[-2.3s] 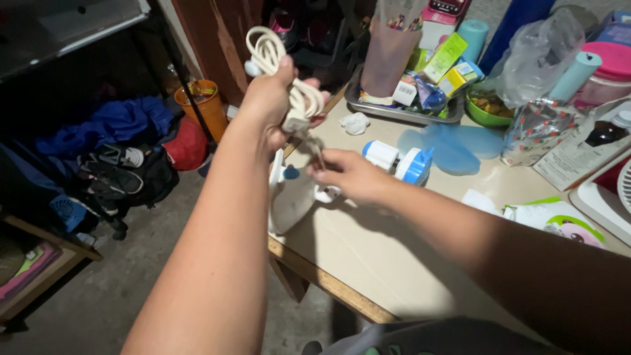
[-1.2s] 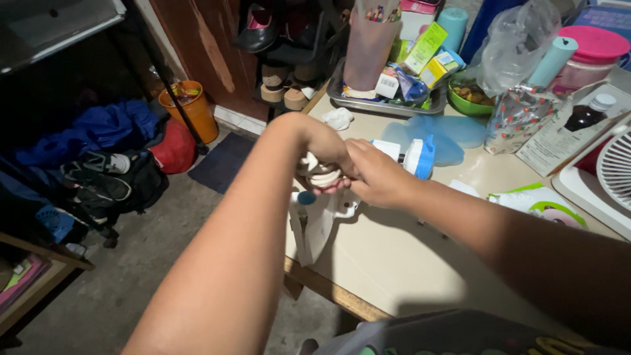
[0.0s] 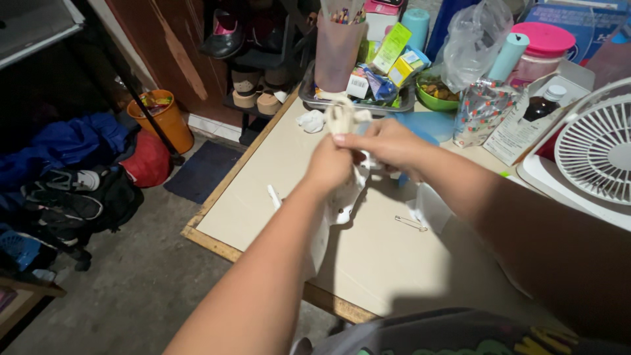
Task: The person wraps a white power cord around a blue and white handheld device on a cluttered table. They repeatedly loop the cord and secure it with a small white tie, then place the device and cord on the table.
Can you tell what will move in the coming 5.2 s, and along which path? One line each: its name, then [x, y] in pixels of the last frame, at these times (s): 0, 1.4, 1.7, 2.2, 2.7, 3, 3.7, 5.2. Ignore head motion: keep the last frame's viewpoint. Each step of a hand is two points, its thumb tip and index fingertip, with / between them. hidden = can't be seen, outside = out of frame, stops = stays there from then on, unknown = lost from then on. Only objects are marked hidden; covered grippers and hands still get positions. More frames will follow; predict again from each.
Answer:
white power cord: [342, 133] [350, 152] [354, 154] [350, 150] [350, 151] [346, 148] [341, 148] [351, 151]
small white twist tie: [410, 223] [407, 218] [384, 173] [363, 159] [363, 166] [368, 157] [355, 157] hidden
left hand: [350, 141]/[360, 146] [349, 165]/[340, 164] [366, 162]/[356, 175] [362, 155]/[355, 174] [360, 157]/[355, 168] [356, 152]/[350, 168] [350, 157]/[350, 162] [356, 170]/[343, 155]
right hand: [340, 136]/[357, 154] [415, 224]/[415, 213] [390, 177]/[389, 184] [368, 164]/[369, 167] [377, 171]/[376, 172] [388, 157]/[384, 160] [367, 162]/[368, 159] [347, 153]/[354, 151]

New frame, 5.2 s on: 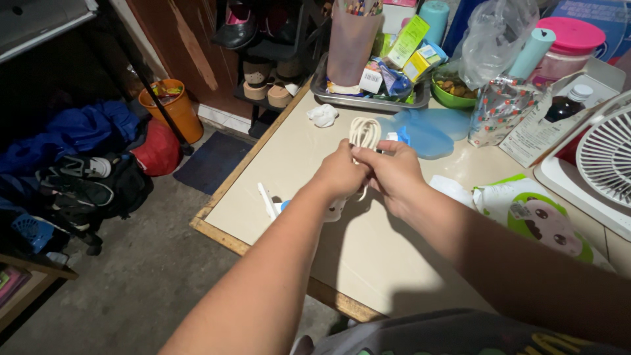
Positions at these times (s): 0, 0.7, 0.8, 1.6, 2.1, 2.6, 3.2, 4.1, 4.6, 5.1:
white power cord: [363, 146] [371, 157] [369, 156] [372, 146] [376, 149] [383, 165] [386, 181] [377, 188] [379, 184] [379, 175]
left hand: [367, 165]/[353, 150] [378, 177]/[330, 126] [380, 176]/[329, 134] [373, 157]/[354, 151] [375, 155]/[360, 154] [380, 169]/[365, 167] [384, 173]/[371, 176] [385, 172]/[369, 175] [371, 176]/[368, 180] [372, 160]/[368, 169]
right hand: [359, 149]/[366, 146] [368, 146]/[369, 149] [370, 144]/[370, 147] [370, 135]/[366, 141] [371, 140]/[365, 142] [397, 140]/[397, 139] [388, 191]/[386, 174] [377, 189]/[371, 180] [376, 191]/[377, 180] [375, 185]/[380, 169]

